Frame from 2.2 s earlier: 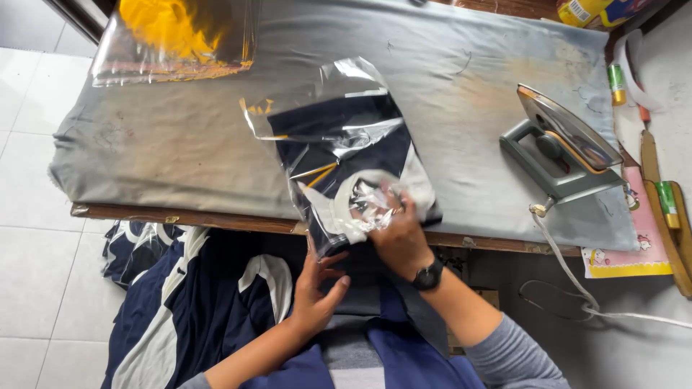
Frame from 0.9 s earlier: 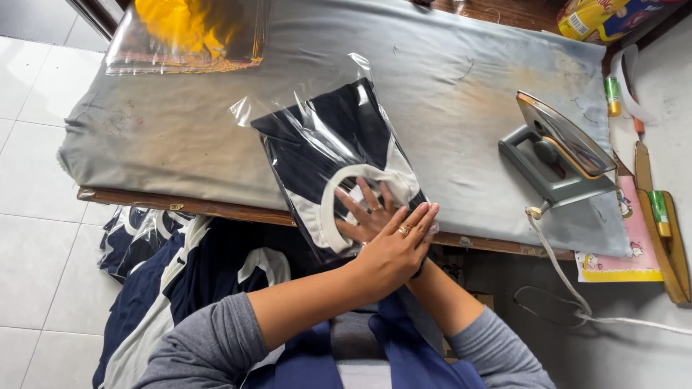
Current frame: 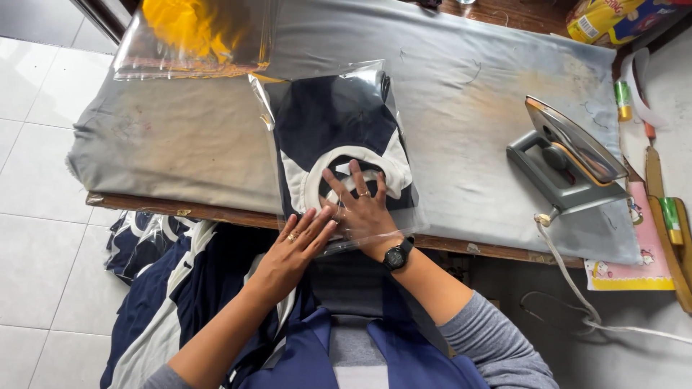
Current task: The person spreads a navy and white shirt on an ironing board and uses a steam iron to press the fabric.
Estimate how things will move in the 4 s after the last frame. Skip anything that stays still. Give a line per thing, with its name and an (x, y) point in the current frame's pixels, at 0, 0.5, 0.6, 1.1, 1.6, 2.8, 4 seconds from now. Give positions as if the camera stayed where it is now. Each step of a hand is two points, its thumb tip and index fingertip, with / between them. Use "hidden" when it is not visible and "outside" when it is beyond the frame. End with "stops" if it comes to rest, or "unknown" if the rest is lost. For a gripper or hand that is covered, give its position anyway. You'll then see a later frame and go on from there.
folded navy and white shirt: (341, 148) (329, 143) (328, 144) (317, 146) (313, 145) (320, 150) (319, 152)
clear plastic bag: (341, 157) (332, 157) (331, 159) (323, 162) (321, 164) (322, 171) (321, 172)
left hand: (312, 246)/(337, 224) (308, 251)/(333, 222) (310, 253)/(338, 226) (307, 275)/(344, 238) (327, 181)/(310, 141) (279, 135)/(263, 109) (281, 137)/(264, 111)
right hand: (334, 216)/(318, 197) (345, 219)/(320, 201) (345, 223)/(322, 209) (332, 226)/(336, 174) (364, 224)/(372, 178) (318, 208)/(325, 179) (308, 211)/(321, 174)

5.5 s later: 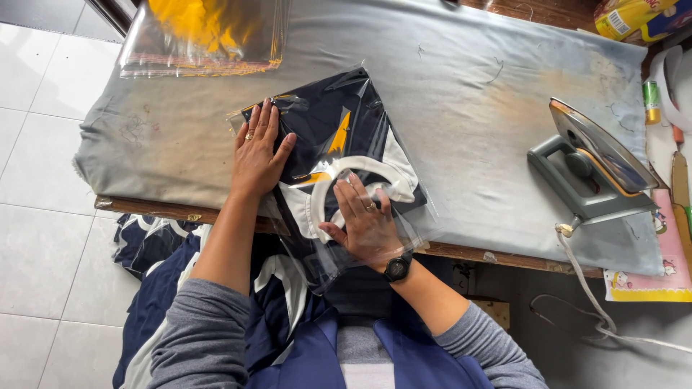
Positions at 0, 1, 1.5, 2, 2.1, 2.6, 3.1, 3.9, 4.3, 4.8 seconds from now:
folded navy and white shirt: (335, 155) (337, 156) (325, 153) (334, 154) (337, 156) (335, 161) (338, 185) (433, 121) (416, 145) (422, 141)
clear plastic bag: (337, 175) (340, 177) (329, 172) (336, 173) (338, 174) (338, 173) (341, 192) (433, 137) (417, 160) (423, 156)
left hand: (296, 138)/(277, 109) (298, 141)/(272, 105) (356, 184)/(334, 138) (349, 192)/(331, 144) (348, 198)/(331, 153) (350, 250)/(372, 228) (360, 282)/(370, 254) (346, 253)/(355, 232) (353, 246)/(365, 226) (352, 230)/(356, 229)
right hand: (317, 228)/(335, 187) (413, 255)/(428, 233) (354, 176)/(365, 138) (381, 216)/(398, 170) (392, 220)/(412, 176) (380, 269)/(374, 250) (378, 249)/(360, 244) (459, 181)/(422, 158) (463, 245)/(449, 218) (481, 239)/(464, 229)

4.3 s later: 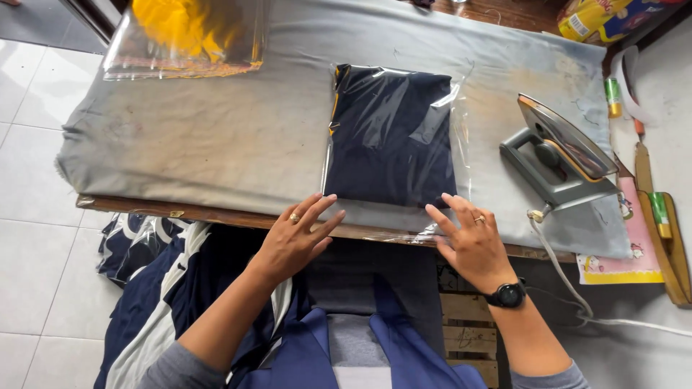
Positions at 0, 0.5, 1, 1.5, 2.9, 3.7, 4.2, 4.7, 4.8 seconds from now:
folded navy and white shirt: (391, 137) (395, 135) (395, 145) (392, 147) (392, 157) (388, 167) (315, 293) outside outside
clear plastic bag: (393, 151) (397, 149) (396, 159) (394, 154) (394, 159) (391, 169) (315, 291) outside outside
left hand: (334, 236)/(344, 215) (332, 220)/(337, 219) (329, 236)/(335, 235) (330, 225)/(329, 226) (327, 193)/(329, 187) (342, 245)/(356, 215) (197, 306)/(190, 283) outside outside
right hand: (440, 234)/(426, 207) (457, 227)/(441, 217) (465, 238)/(451, 230) (465, 227)/(459, 227) (412, 241)/(421, 211) (430, 247)/(420, 231) (449, 313)/(463, 284) (396, 263)/(397, 237) (391, 264)/(392, 241)

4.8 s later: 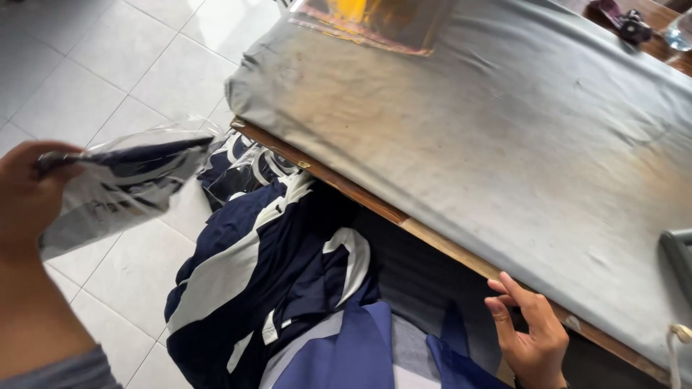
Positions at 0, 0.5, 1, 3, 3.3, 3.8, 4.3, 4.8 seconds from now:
folded navy and white shirt: (124, 184) (245, 168) stops
clear plastic bag: (124, 188) (245, 168) stops
navy T-shirt with white side panels: (259, 283) (259, 283) (263, 270) (534, 255) (477, 190) (473, 189) (474, 183) (468, 180)
left hand: (80, 165)/(78, 152) (190, 118)/(154, 80) (290, 273)/(271, 242) (386, 194)/(393, 173) (387, 118)/(395, 84) (407, 239)/(417, 233) (476, 339)/(483, 271) (414, 202)/(420, 200)
right hand: (491, 298)/(505, 278) (475, 297)/(481, 276) (447, 290)/(453, 266) outside (660, 201)/outside (569, 311)/(577, 316) (491, 303)/(476, 299) (483, 258)/(506, 230)

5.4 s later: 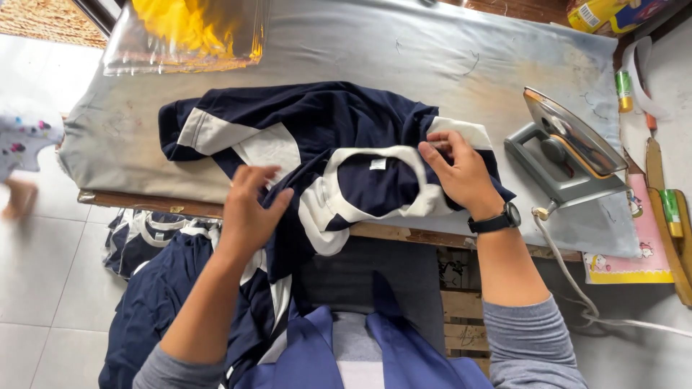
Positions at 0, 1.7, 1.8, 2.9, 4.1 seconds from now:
navy T-shirt with white side panels: (335, 157) (404, 175) (378, 179) (350, 171) (348, 172)
left hand: (290, 196)/(279, 171) (253, 103)/(247, 66) (270, 117)/(267, 78) (294, 303)/(293, 268) (259, 272)/(257, 274)

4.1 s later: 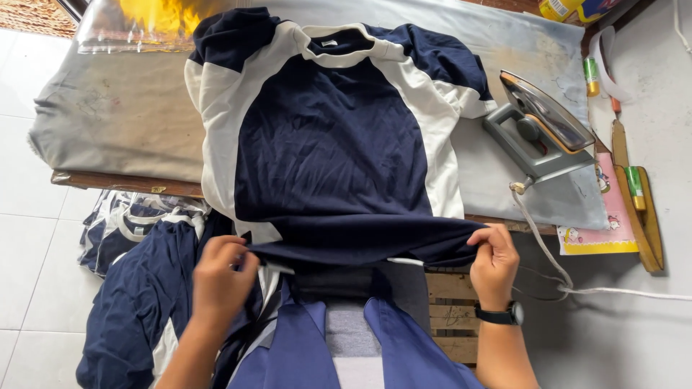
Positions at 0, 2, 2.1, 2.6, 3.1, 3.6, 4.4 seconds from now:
navy T-shirt with white side panels: (335, 151) hidden hidden outside (332, 171) (341, 198) (334, 178)

